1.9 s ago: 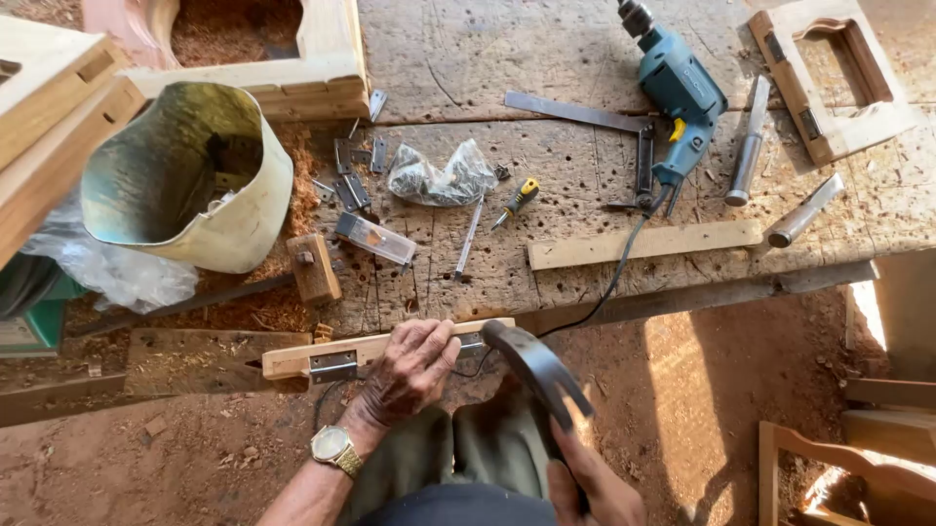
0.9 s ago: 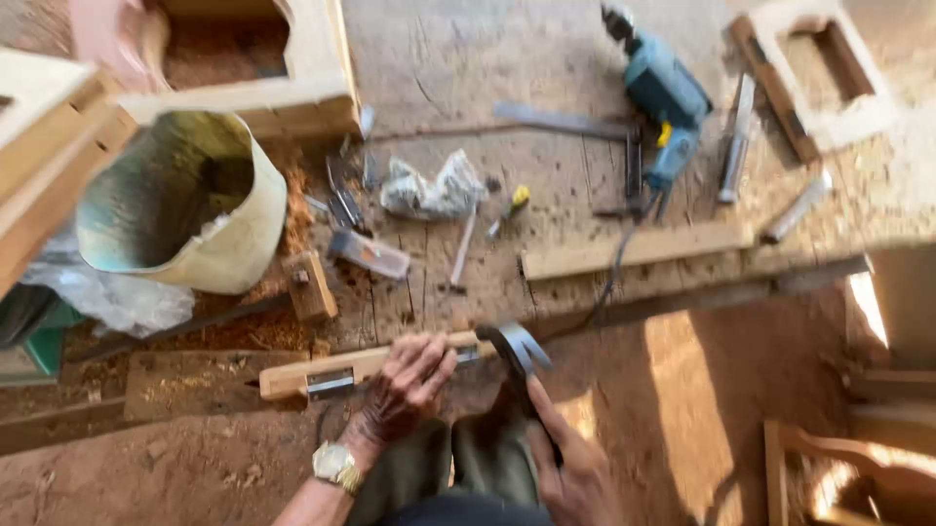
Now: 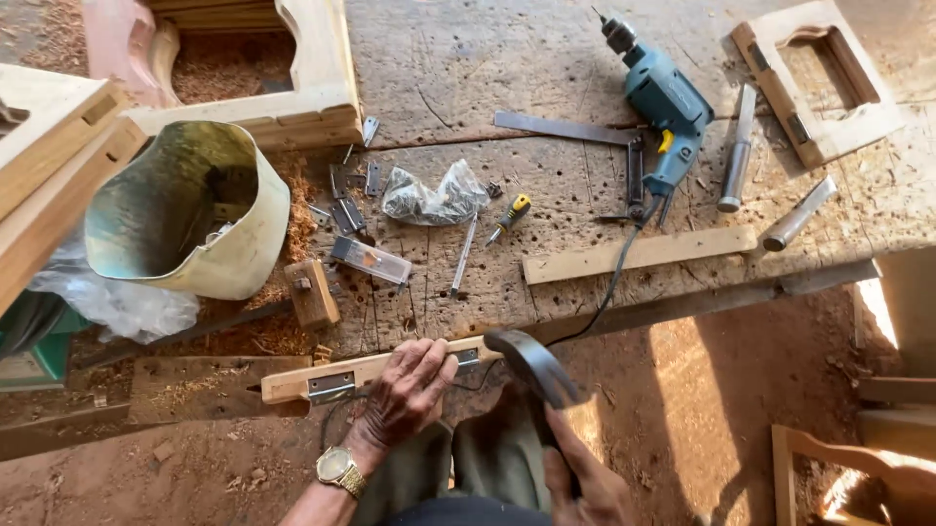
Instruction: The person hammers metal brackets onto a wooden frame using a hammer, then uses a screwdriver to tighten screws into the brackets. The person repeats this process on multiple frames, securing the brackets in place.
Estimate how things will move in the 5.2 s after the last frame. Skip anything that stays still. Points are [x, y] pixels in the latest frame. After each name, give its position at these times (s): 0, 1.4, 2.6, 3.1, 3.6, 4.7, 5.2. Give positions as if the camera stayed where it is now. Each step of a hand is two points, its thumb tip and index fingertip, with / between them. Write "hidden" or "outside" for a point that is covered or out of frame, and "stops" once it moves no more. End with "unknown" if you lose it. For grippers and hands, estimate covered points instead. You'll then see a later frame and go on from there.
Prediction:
claw hammer: [544, 392] [566, 423] [599, 399] [592, 367] [606, 391] [571, 439] [541, 434]
small metal hinge: [465, 358] [474, 361] [471, 369] [430, 394] [430, 394] [446, 355] [455, 360]
left hand: [445, 372]/[453, 353] [450, 368]/[461, 350] [455, 379]/[460, 366] [461, 194]/[460, 199] [461, 174]/[459, 169] [430, 357]/[434, 354] [442, 361]/[443, 359]
right hand: [552, 463]/[552, 416] [593, 480]/[574, 458] [601, 459]/[614, 420] [606, 414]/[602, 382] [616, 446]/[609, 415] [571, 513]/[589, 461] [538, 503]/[553, 445]

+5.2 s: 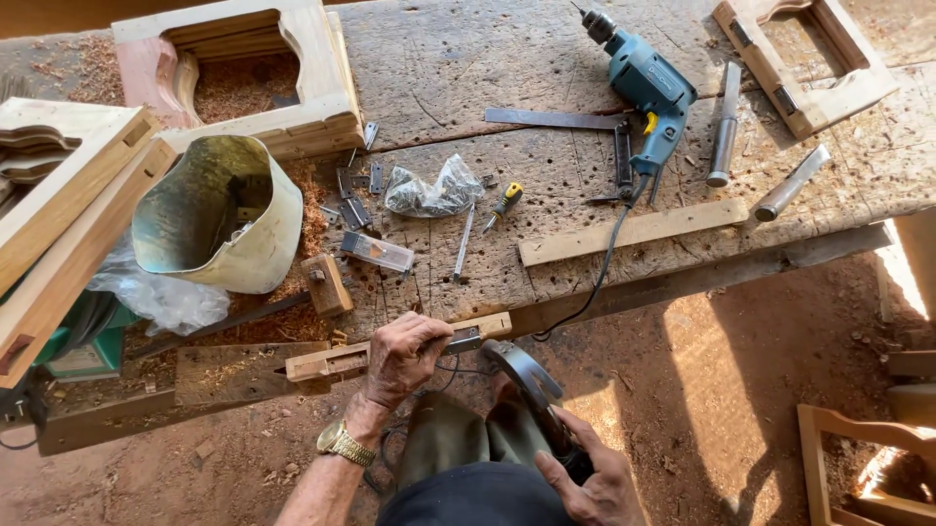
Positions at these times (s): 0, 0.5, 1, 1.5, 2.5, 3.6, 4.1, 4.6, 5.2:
claw hammer: [541, 402] [525, 393] [518, 381] [525, 385] [534, 386] [506, 392] [519, 379] [511, 366] [509, 369]
left hand: [450, 337]/[451, 335] [449, 339]/[451, 334] [448, 363]/[443, 345] [439, 353]/[440, 346] [444, 352]/[439, 329] [443, 345]/[442, 327] [439, 338]/[446, 332] [446, 341]/[435, 319] [444, 349]/[437, 329]
right hand: [539, 462]/[552, 411] [525, 456]/[537, 405] [527, 447]/[527, 396] [529, 452]/[533, 398] [544, 461]/[544, 416] [520, 456]/[516, 406] [529, 441]/[534, 388] [513, 428]/[514, 374] [521, 434]/[519, 385]

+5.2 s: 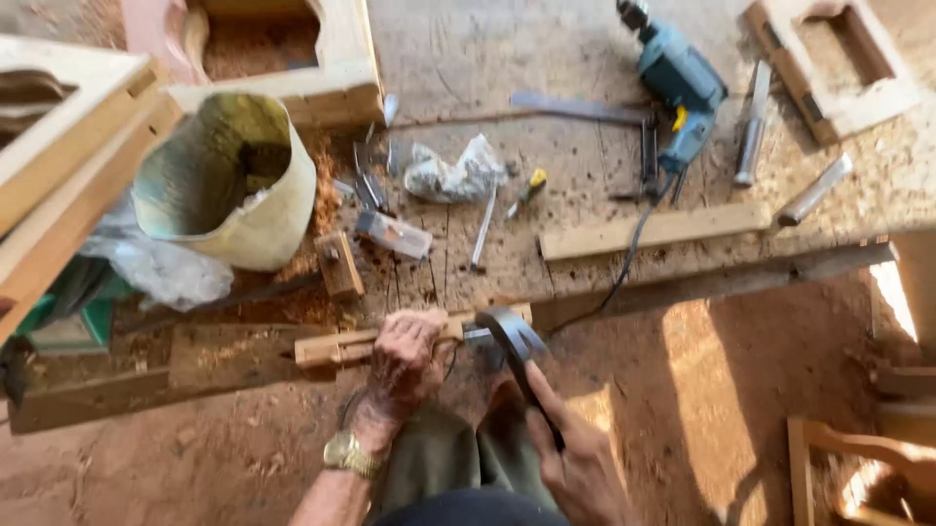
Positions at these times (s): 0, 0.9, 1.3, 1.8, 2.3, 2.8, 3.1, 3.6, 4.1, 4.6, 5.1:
claw hammer: [522, 362] [527, 374] [512, 379] [540, 380] [498, 388] [500, 370] [507, 397] [500, 373] [513, 379] [531, 389] [553, 398]
small metal hinge: [477, 335] [475, 340] [465, 340] [471, 343] [460, 358] [466, 347] [464, 364] [468, 353] stops
left hand: [453, 341]/[448, 320] [446, 350]/[444, 333] [470, 370]/[453, 350] [476, 354]/[473, 363] [472, 366]/[475, 372] [476, 368]/[481, 376] [475, 372]/[480, 375] [475, 373]/[481, 379] [470, 372]/[475, 379] stops
right hand: [533, 430]/[533, 379] [534, 453]/[540, 407] [525, 450]/[528, 402] [546, 449]/[559, 392] [518, 446]/[514, 396] [518, 446]/[515, 397] [525, 469]/[523, 421] [517, 445]/[517, 397] [526, 444]/[527, 402] [548, 468]/[543, 427] [572, 461]/[574, 454]

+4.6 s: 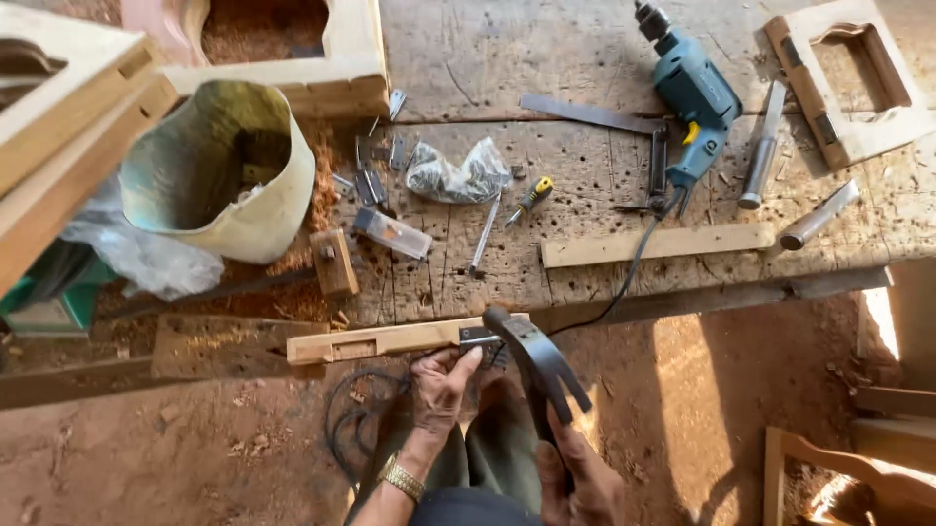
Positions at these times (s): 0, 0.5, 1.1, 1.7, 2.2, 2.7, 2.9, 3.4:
claw hammer: [543, 380] [557, 389] [537, 382] [506, 385] [549, 356] [607, 229] [607, 218] [640, 269]
small metal hinge: [477, 338] [482, 341] [474, 340] [469, 359] [482, 335] [467, 375] [451, 377] [447, 376]
left hand: [476, 359]/[477, 363] [479, 361]/[478, 367] [476, 356]/[479, 365] [478, 365]/[478, 369] [478, 355]/[480, 362] [458, 370]/[463, 400] [446, 374]/[452, 398] [447, 371]/[450, 379]
right hand: [551, 457]/[549, 417] [572, 452]/[573, 445] [546, 451]/[546, 415] [525, 445]/[523, 400] [556, 429]/[564, 382] [614, 263]/[630, 227] [613, 260]/[624, 218] [490, 389]/[473, 363]

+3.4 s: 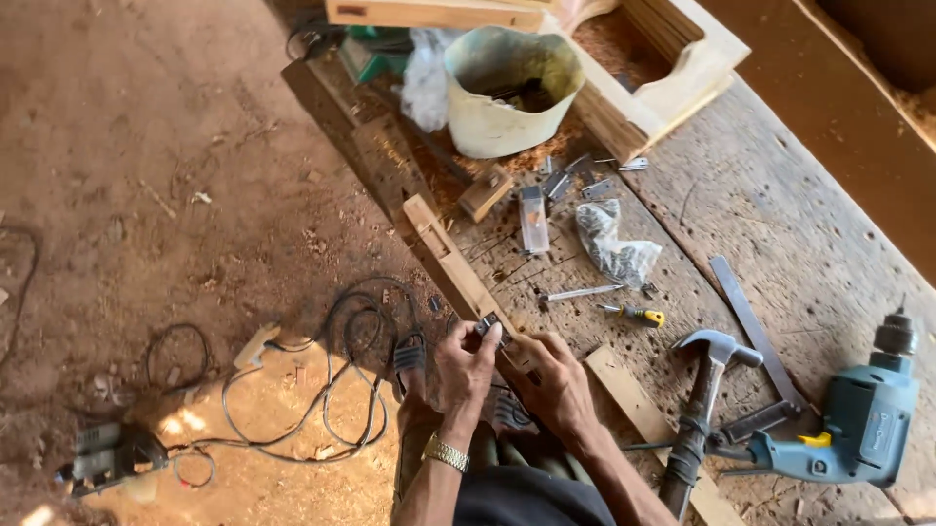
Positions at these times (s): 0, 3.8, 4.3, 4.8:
small metal hinge: [491, 329] [532, 347] [520, 344] [460, 340]
right hand: [508, 365]/[517, 338] [530, 373]/[530, 345] [518, 364]/[527, 339] [466, 363]/[468, 359]

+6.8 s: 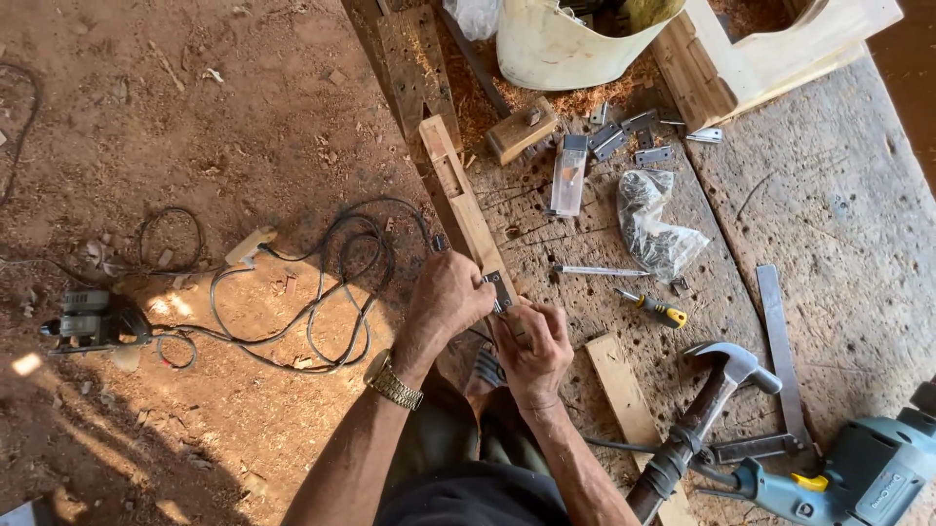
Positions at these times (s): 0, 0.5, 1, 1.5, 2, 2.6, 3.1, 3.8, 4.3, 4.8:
yellow and black screwdriver: [657, 308] [657, 308] [657, 308] [657, 308] [657, 308] [657, 308] [639, 303] [509, 340] [501, 332] [514, 320]
small metal hinge: [497, 291] [490, 292] [486, 276] [484, 287] [480, 286] [481, 294] [478, 289] [478, 293] [476, 291] [468, 288]
left hand: [482, 290]/[479, 300] [496, 298]/[484, 304] [487, 284]/[474, 297] [487, 294]/[480, 293] [486, 294]/[478, 296] [488, 300]/[478, 296] [482, 292]/[476, 286] [482, 295]/[466, 296] [479, 294]/[467, 294] [470, 289]/[464, 287]
right hand: [496, 315]/[510, 313] [500, 317]/[509, 305] [497, 320]/[512, 290] [502, 309]/[508, 303] [499, 310]/[507, 306] [545, 349]/[558, 333] [630, 325]/[639, 290] [490, 337]/[497, 317] [484, 332]/[487, 311] [520, 318]/[506, 299]

